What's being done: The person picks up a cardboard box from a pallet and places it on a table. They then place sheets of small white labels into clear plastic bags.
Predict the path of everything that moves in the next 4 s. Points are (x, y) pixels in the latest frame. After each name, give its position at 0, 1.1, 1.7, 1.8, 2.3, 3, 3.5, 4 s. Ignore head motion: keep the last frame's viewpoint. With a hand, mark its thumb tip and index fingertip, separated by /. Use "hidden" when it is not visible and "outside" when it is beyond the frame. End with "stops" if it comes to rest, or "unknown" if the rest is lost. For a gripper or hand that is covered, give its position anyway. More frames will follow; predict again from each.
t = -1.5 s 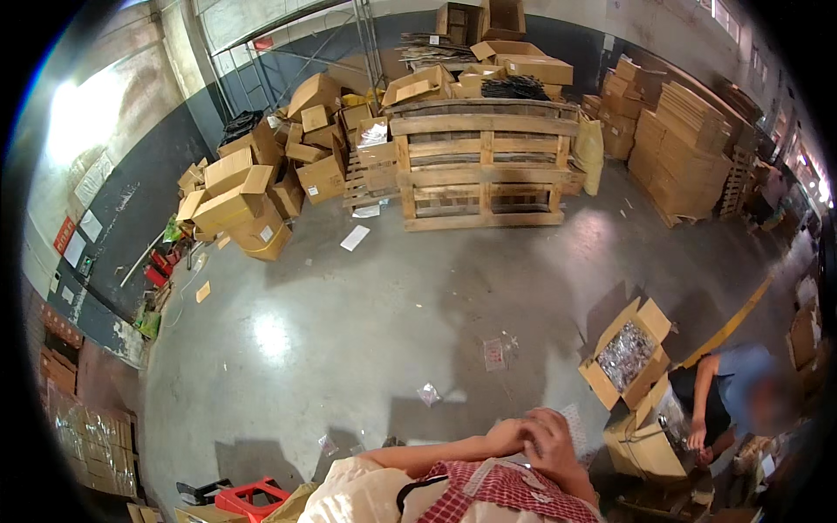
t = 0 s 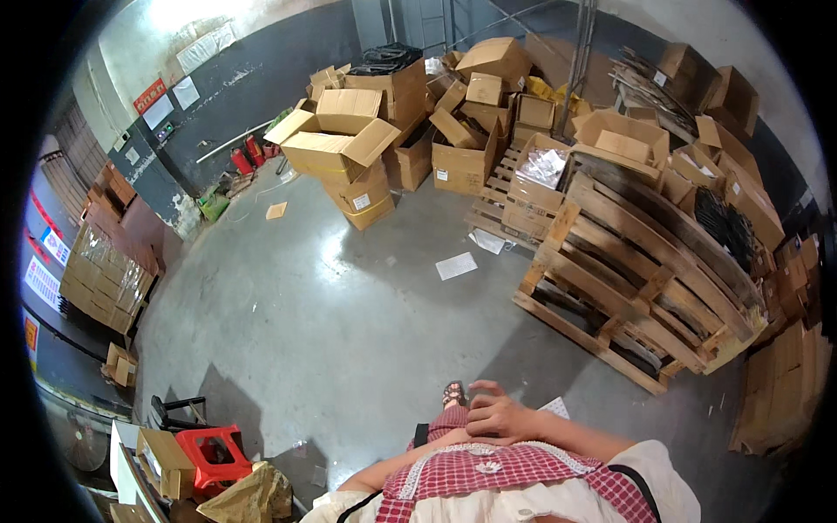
yellow and black shoebox: hidden (467, 123) (467, 123) (467, 123) (464, 128) (470, 89) (474, 99) (536, 96)
shallow brown cardboard box: (454, 128) (454, 128) (454, 128) (452, 126) (446, 86) stops
brown cardboard box with red print: hidden hidden (475, 139) (475, 139) (476, 147) (469, 108) (455, 112) (468, 102)
sheet of small white labels: (553, 411) (502, 169) (478, 187) (473, 189) (466, 178) (486, 150) (498, 128) (510, 118)
left hand: (502, 433)/(512, 428) (491, 167)/(492, 169) (460, 149)/(463, 150) (459, 143)/(461, 140) (462, 145)/(461, 147) (448, 112)/(450, 112) (448, 117)/(456, 117) (445, 110)/(452, 107)
right hand: (472, 440)/(472, 434) (506, 167)/(504, 166) (485, 182)/(490, 190) (479, 181)/(483, 189) (471, 168)/(473, 175) (488, 147)/(499, 151) (479, 128)/(484, 130) (526, 113)/(533, 116)

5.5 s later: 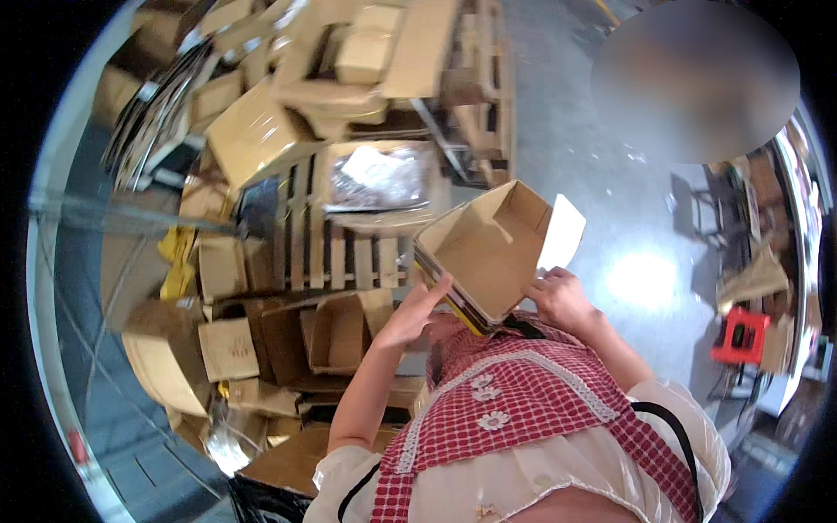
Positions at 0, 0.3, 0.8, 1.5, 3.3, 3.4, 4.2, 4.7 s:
yellow and black shoebox: (484, 255) (594, 245) (645, 206) (753, 195) (812, 203) (811, 204) (803, 227) (801, 214)
sheet of small white labels: (562, 233) (649, 274) (703, 249) (757, 255) (804, 218) (804, 218) hidden hidden
left hand: (451, 278)/(442, 267) (524, 268)/(520, 253) (598, 181)/(595, 177) (739, 166)/(735, 165) (804, 178)/(802, 181) (804, 179)/(802, 182) (809, 199)/(806, 202) (808, 210)/(803, 207)
right hand: (538, 306)/(532, 295) (606, 301)/(606, 288) (708, 252)/(703, 257) (752, 237)/(748, 251) (809, 225)/(806, 225) (809, 225)/(805, 226) (806, 244)/(798, 247) (807, 232)/(798, 238)

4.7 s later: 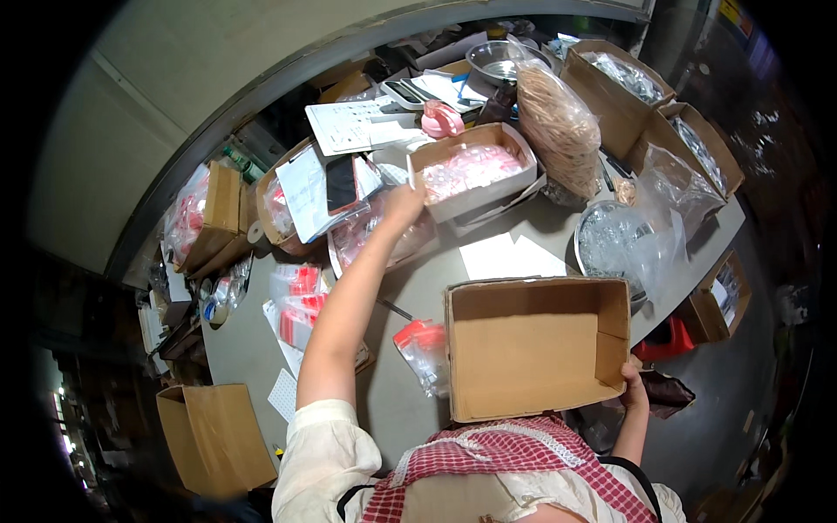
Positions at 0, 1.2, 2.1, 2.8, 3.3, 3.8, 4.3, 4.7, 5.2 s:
yellow and black shoebox: (539, 346) (501, 270) (455, 175) (453, 174) (455, 174) (455, 171) (455, 166) (456, 169) (446, 174)
white box of small plastic bags: (472, 173) (373, 228) (362, 235) (367, 236) (369, 230) (370, 222) (376, 222) (372, 226) (367, 235)
clipboard with white papers: (318, 191) (318, 191) (318, 191) (306, 188) (288, 197) stops
left hand: (420, 186)/(416, 206) (340, 241)/(334, 256) (357, 253)/(339, 238) (329, 221)/(327, 225) (353, 254)/(330, 244) (354, 266)/(340, 263) (362, 269)/(346, 259) (343, 253)/(330, 254) (342, 269)/(331, 264)
right hand: (623, 369)/(603, 349) (617, 239)/(590, 236) (589, 178)/(587, 164) (529, 205)/(529, 194) (531, 205)/(532, 192) (527, 200)/(530, 187) (525, 201)/(528, 189) (526, 204)/(527, 191) (514, 201)/(512, 187)

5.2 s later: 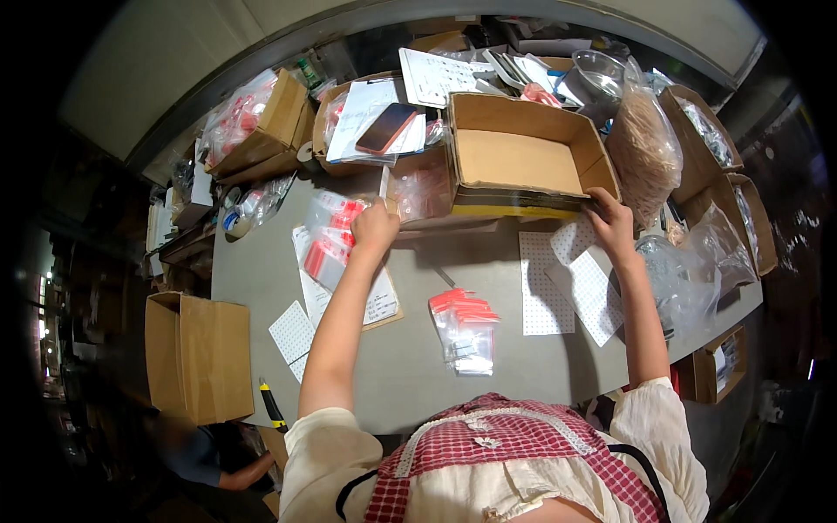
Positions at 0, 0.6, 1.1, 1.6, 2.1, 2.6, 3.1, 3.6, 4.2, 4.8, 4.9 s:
yellow and black shoebox: (530, 157) (532, 159) (536, 166) (572, 147) (570, 156) (596, 170) (582, 166) (579, 144) (586, 138) (606, 136) (602, 136)
white box of small plastic bags: (421, 191) (418, 186) (414, 192) (412, 191) (415, 193) (435, 192) (437, 202) (441, 207) stops
sheet of small white labels: (573, 239) (574, 235) (570, 237) (609, 247) (609, 254) (629, 273) (609, 261) (609, 233) (626, 229) (639, 224) (632, 224)
left hand: (389, 216)/(378, 209) (381, 199)/(373, 200) (363, 206)/(359, 198) (350, 209)/(348, 201) (367, 219)/(368, 223) (379, 210)/(379, 213) (393, 218)/(384, 218) (381, 223)/(380, 236) (395, 218)/(381, 220) (470, 256)/(488, 181) (453, 260)/(482, 192)
right hand: (585, 205)/(588, 192) (590, 203)/(595, 195) (593, 204)/(596, 197) (647, 217)/(647, 207) (648, 223)/(649, 212) (668, 241)/(670, 227) (647, 228)/(650, 216) (646, 203)/(647, 193) (667, 198)/(667, 186) (680, 199)/(679, 187) (674, 199)/(674, 187)

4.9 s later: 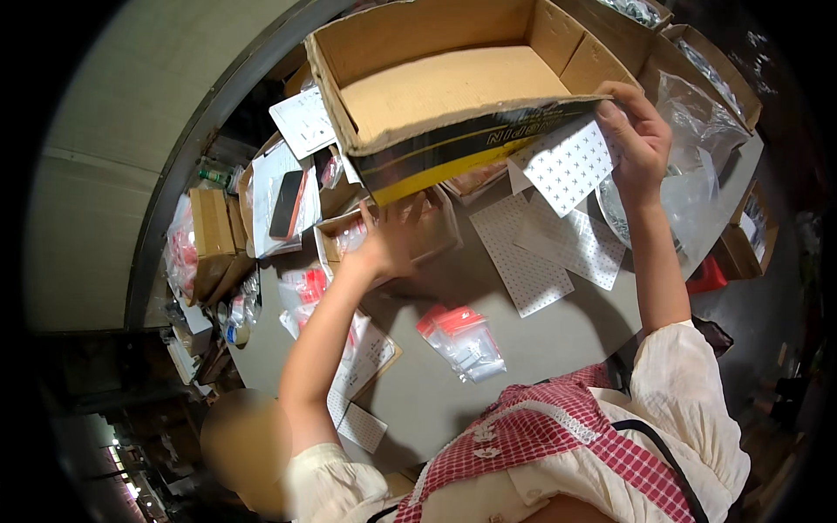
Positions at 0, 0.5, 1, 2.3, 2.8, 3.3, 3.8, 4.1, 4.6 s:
yellow and black shoebox: (464, 94) (453, 92) (422, 155) (432, 182) stops
white box of small plastic bags: (386, 235) (381, 235) (348, 256) stops
sheet of small white labels: (568, 166) (552, 163) (489, 213) (459, 423) (489, 409) (466, 407) (465, 398) (479, 453) (422, 430)
left hand: (421, 279)/(415, 198) (413, 258)/(408, 194) (391, 271)/(346, 235) (446, 443)/(430, 411) (507, 444)/(466, 416) (454, 440)/(431, 420) (407, 446)/(387, 422) (485, 451)/(471, 432) (404, 446)/(403, 435)
right hand: (606, 108)/(599, 93) (588, 105)/(580, 91) (491, 166)/(489, 153) (485, 402)/(460, 366) (527, 394)/(488, 361) (535, 398)/(503, 371) (525, 369)/(514, 362) (494, 453)/(493, 439) (576, 311)/(581, 287)

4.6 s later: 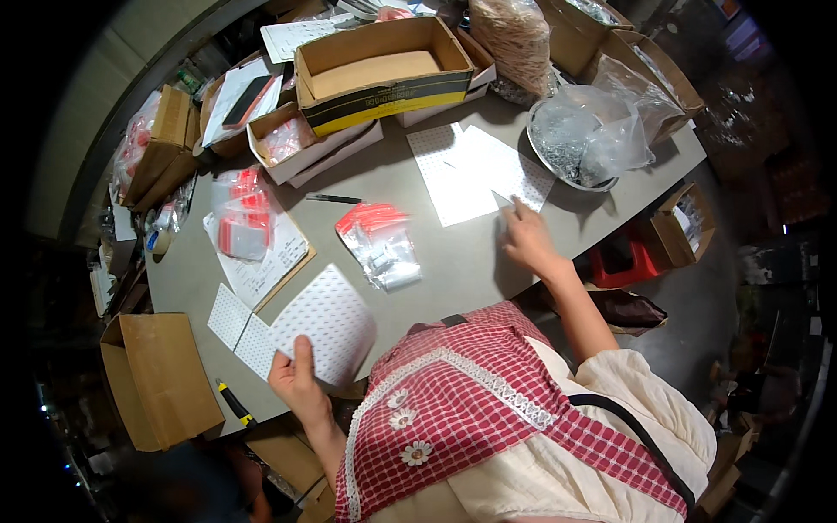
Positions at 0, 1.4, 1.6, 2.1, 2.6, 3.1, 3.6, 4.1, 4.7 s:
sheet of small white labels: (323, 324) (334, 310) (327, 297) (337, 304) (344, 310) (384, 297) (406, 295) (411, 286) (420, 293)
sheet of small white labels: (507, 170) (478, 214) (480, 213) (480, 218) (479, 218) (473, 224) (473, 225) (477, 223) (479, 205)
left hand: (299, 340)/(301, 330) (303, 323)/(306, 316) (300, 313)/(303, 308) (307, 318)/(310, 312) (317, 326)/(317, 320) (368, 313)/(365, 306) (391, 308)/(389, 302) (400, 298)/(399, 288) (399, 298)/(401, 284)
right hand: (499, 238)/(505, 214) (511, 281)/(505, 269) (512, 274)/(506, 263) (512, 267)/(508, 257) (512, 254)/(509, 245) (511, 257)/(506, 248) (509, 261)/(503, 245) (495, 246)/(490, 232) (470, 257)/(457, 254)

